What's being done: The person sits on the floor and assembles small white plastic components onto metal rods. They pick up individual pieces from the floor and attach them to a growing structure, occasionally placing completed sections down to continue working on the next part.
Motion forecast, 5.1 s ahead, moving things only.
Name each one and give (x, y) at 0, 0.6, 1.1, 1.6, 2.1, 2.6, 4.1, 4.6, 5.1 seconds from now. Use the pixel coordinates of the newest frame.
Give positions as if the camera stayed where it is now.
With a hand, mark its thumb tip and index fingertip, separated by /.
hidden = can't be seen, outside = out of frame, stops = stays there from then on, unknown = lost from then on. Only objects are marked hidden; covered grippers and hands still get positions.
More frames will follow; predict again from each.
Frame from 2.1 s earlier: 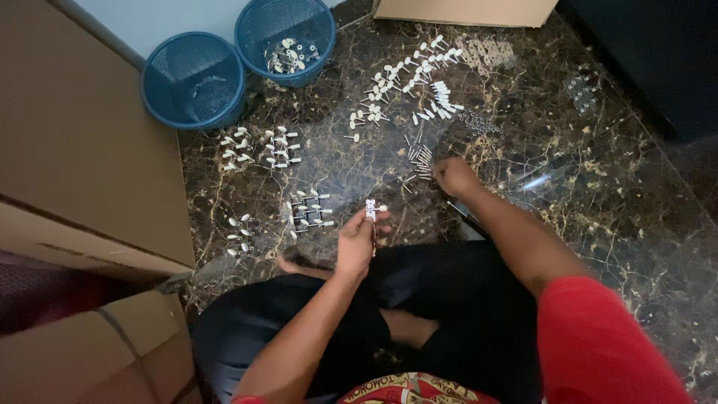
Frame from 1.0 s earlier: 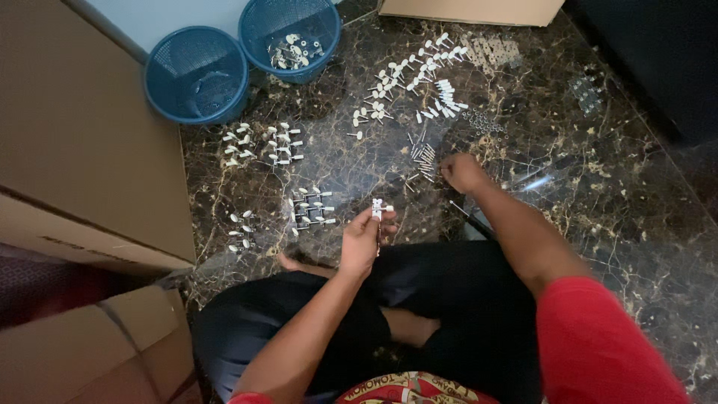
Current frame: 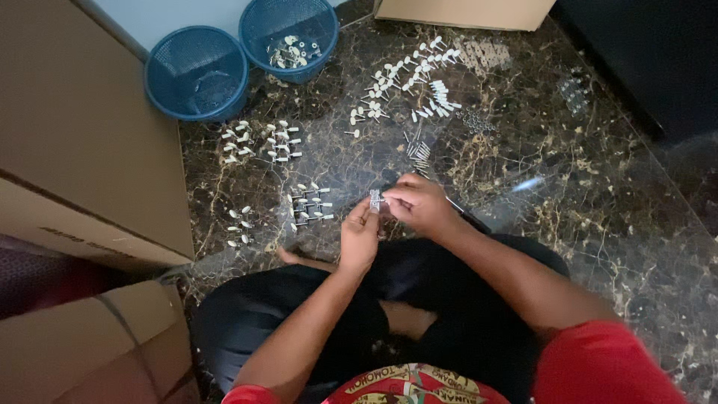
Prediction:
right hand: (390, 198)/(385, 196) (379, 206)/(379, 207) (381, 206)/(382, 204) (384, 205)/(386, 184) (384, 201)/(382, 190) (380, 208)/(379, 193) (376, 214)/(378, 206) stops

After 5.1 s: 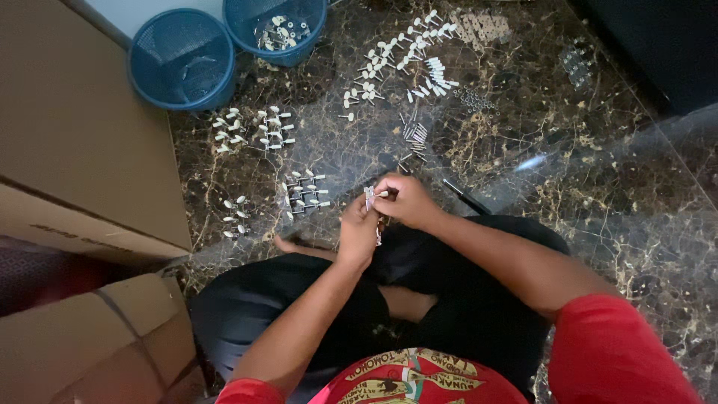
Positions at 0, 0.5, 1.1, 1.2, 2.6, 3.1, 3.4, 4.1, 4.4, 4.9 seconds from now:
left hand: (376, 201)/(376, 193) (372, 201)/(371, 190) (376, 204)/(378, 195) (376, 207)/(379, 197) (377, 207)/(381, 198) (377, 211)/(380, 198) (378, 211)/(378, 195) (374, 210)/(368, 191) (371, 207)/(366, 189) (371, 205)/(361, 181)

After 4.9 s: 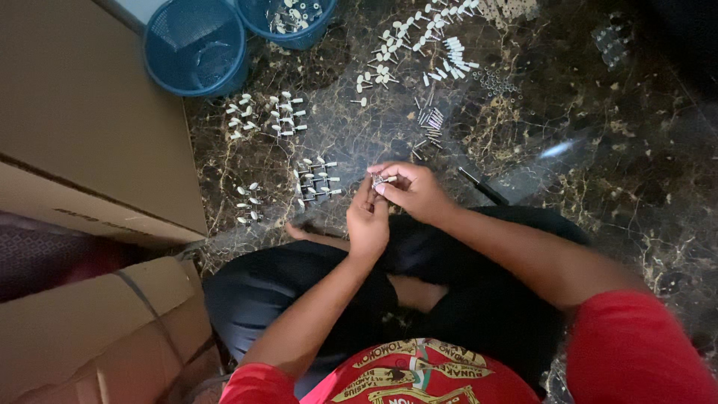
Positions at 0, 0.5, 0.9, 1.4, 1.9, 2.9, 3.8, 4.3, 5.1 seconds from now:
left hand: (380, 192)/(371, 168) (378, 194)/(373, 184) (375, 190)/(372, 185) (377, 191)/(376, 184) (375, 190)/(375, 186) (372, 181)/(377, 184) (370, 182)/(371, 187) (373, 186)/(376, 195) (373, 190)/(376, 188)
right hand: (377, 186)/(381, 177) (379, 189)/(380, 180) (375, 190)/(376, 182) (385, 188)/(381, 177) (386, 179)/(385, 165) (389, 181)/(389, 168) (394, 181)/(388, 168) (378, 195)/(367, 175) (378, 189)/(369, 170)

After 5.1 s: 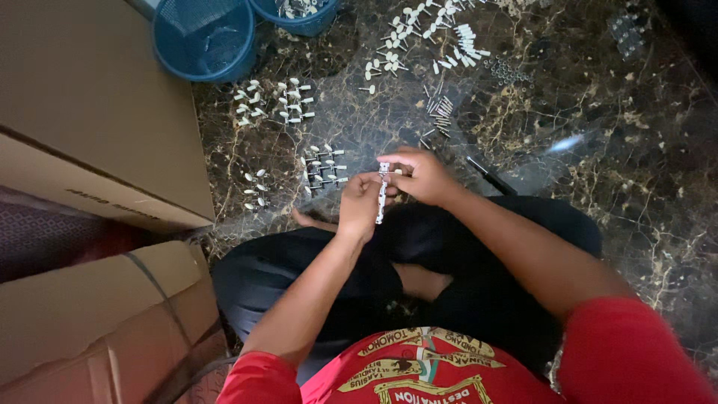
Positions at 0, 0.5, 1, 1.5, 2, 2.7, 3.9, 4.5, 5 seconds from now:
left hand: (381, 179)/(384, 177) (378, 180)/(391, 186) (377, 180)/(389, 192) (374, 181)/(391, 185) (374, 183)/(388, 182) (376, 182)/(387, 178) (377, 187)/(382, 177) (379, 176)/(390, 182) (380, 177)/(392, 180)
right hand: (386, 178)/(378, 159) (393, 177)/(381, 161) (387, 181)/(375, 163) (383, 180)/(375, 180) (387, 176)/(383, 174) (414, 173)/(405, 159) (387, 182)/(385, 169) (441, 133)/(434, 128) (470, 132)/(475, 145)

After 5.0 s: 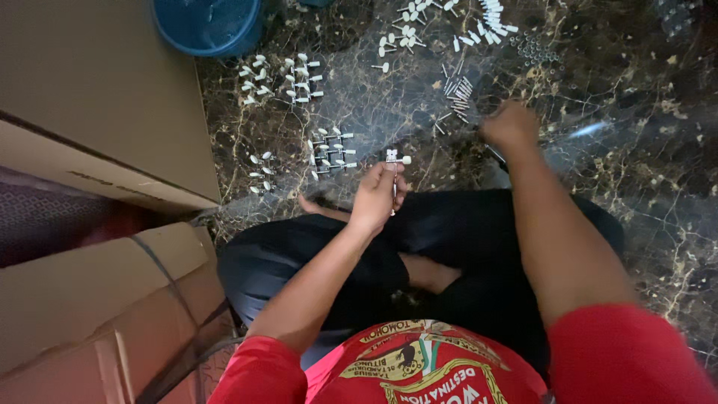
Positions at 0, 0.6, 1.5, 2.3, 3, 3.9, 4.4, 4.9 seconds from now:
metal tuner plate with white knob: (392, 159) (398, 164) (399, 168) (397, 166) (396, 167) (397, 165) (395, 156) (376, 147)
black-handled screwdriver: (500, 158) hidden hidden hidden hidden hidden hidden (418, 159)
left hand: (389, 166)/(402, 169) (396, 175)/(400, 180) (397, 177)/(395, 179) (396, 174)/(394, 178) (395, 179)/(394, 180) (395, 175)/(395, 180) (391, 170)/(396, 176) (375, 158)/(391, 159)
right hand: (488, 116)/(493, 130) (449, 113)/(449, 111) (412, 178)/(399, 148) (403, 171)/(397, 150) (405, 174)/(395, 146) (401, 170)/(396, 150) (405, 169)/(396, 145) (420, 158)/(421, 153)

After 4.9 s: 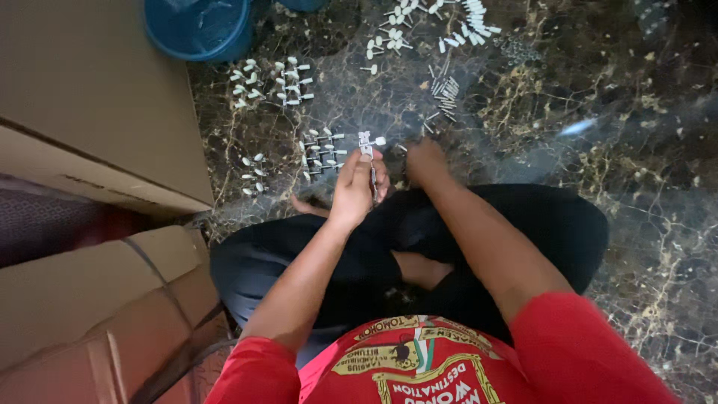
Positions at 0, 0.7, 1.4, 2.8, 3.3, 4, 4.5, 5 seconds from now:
metal tuner plate with white knob: (366, 145) (373, 152) (372, 152) (380, 157) stops
black-handled screwdriver: (408, 157) (406, 173) hidden hidden hidden hidden hidden hidden
left hand: (365, 155)/(380, 156) (372, 167)/(385, 165) (370, 164)/(387, 173) (379, 171)/(394, 181) (381, 168)/(399, 182) (379, 171)/(397, 185) (379, 170)/(398, 173) (377, 168)/(397, 176)
right hand: (410, 157)/(412, 153) (411, 136)/(408, 137) (384, 169)/(376, 163) (388, 164)/(388, 160) (392, 165)/(392, 151) (387, 159)/(389, 151) (402, 154)/(406, 141) (407, 142)/(408, 136)

